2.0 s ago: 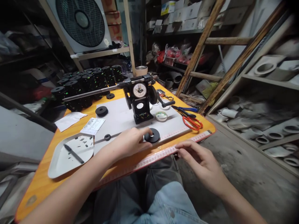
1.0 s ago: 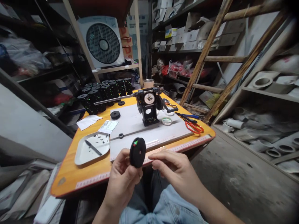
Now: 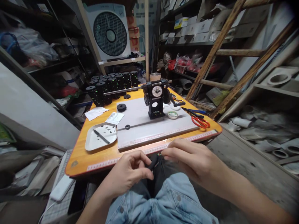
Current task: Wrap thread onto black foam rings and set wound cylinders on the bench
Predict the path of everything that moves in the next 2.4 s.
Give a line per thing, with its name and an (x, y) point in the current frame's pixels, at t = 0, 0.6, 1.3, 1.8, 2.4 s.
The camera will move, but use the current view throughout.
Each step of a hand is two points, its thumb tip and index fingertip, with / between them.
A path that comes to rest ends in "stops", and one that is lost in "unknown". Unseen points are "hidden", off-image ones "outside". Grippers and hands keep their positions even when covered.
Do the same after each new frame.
black foam ring: (154, 164) (162, 177) (157, 170) (154, 169) (146, 162)
left hand: (155, 173)/(149, 166) (157, 208)/(157, 184) (155, 184)/(153, 172) (148, 169)/(150, 168) (138, 160)/(142, 170)
right hand: (169, 158)/(163, 160) (173, 148)/(177, 162) (172, 151)/(173, 163) (175, 159)/(172, 174) (189, 147)/(178, 147)

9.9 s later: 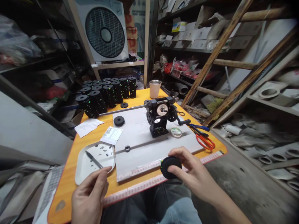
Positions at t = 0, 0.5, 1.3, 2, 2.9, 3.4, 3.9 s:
black foam ring: (171, 167) (157, 160) stops
left hand: (107, 171)/(107, 169) (102, 171)/(102, 171) (92, 159)/(105, 154) (110, 163)/(111, 156) (96, 160)/(110, 150) (89, 174)/(112, 148) unknown
right hand: (168, 165)/(168, 158) (156, 154)/(152, 150) (119, 165)/(117, 173) (130, 157)/(132, 163) (139, 160)/(132, 149) (120, 173)/(112, 170) (126, 169)/(121, 175)

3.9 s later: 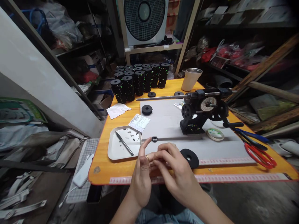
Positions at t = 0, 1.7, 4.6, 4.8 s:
red-handled scissors: (256, 154) (282, 168) (245, 149) (245, 149)
right hand: (159, 159)/(153, 163) (276, 172)/(274, 156) unknown

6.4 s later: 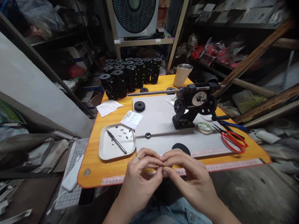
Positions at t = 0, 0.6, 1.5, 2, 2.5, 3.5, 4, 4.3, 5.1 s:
left hand: (163, 167)/(166, 169) (161, 169)/(164, 170) (163, 165)/(164, 165) (160, 161)/(159, 163) (167, 170)/(166, 174) (167, 169)/(166, 171) (167, 167)/(167, 172) (161, 163)/(159, 170) (156, 162)/(155, 169)
right hand: (166, 167)/(165, 170) (168, 168)/(165, 168) (166, 162)/(161, 168) (166, 167)/(160, 164) (167, 165)/(167, 172) (173, 161)/(172, 167) (173, 164)/(170, 170) (204, 155)/(200, 144) (175, 155)/(169, 156)

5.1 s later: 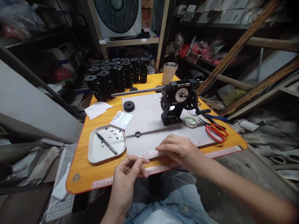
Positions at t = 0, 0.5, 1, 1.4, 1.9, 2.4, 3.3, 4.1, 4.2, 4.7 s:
left hand: (143, 159)/(143, 166) (151, 160)/(149, 172) (120, 164)/(118, 174) (128, 165)/(126, 178) (119, 167)/(117, 181) (105, 170)/(102, 182) (130, 158)/(130, 170) (133, 158)/(135, 165) (134, 158)/(136, 165) (138, 161)/(141, 167)
right hand: (161, 151)/(156, 152) (157, 143)/(153, 145) (162, 143)/(156, 141) (165, 165)/(141, 147) (134, 167)/(127, 171) (147, 164)/(132, 166) (151, 156)/(149, 158) (145, 164)/(141, 166) (147, 164)/(141, 161) (145, 159)/(143, 167)

